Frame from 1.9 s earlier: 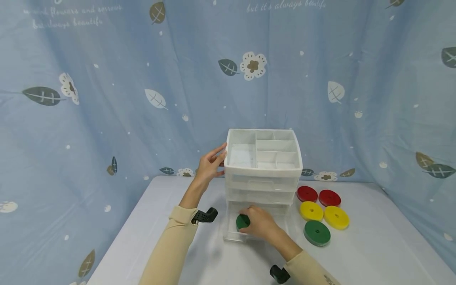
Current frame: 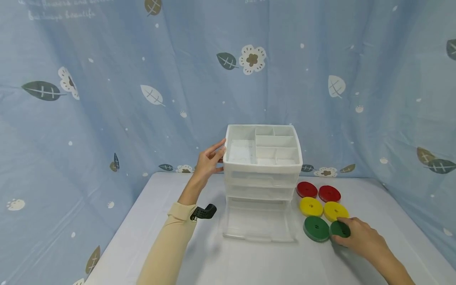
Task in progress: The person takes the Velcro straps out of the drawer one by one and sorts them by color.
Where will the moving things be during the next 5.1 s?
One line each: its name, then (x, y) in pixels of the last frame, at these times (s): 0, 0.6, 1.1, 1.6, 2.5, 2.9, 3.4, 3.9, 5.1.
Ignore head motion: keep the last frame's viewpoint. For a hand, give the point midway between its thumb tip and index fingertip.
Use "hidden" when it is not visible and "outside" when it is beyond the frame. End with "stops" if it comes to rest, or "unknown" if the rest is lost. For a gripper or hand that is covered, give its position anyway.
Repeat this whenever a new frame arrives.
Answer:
right hand: (337, 235) (339, 238) (336, 236) (332, 233) (266, 245) (258, 240) (259, 235) (259, 233) unknown

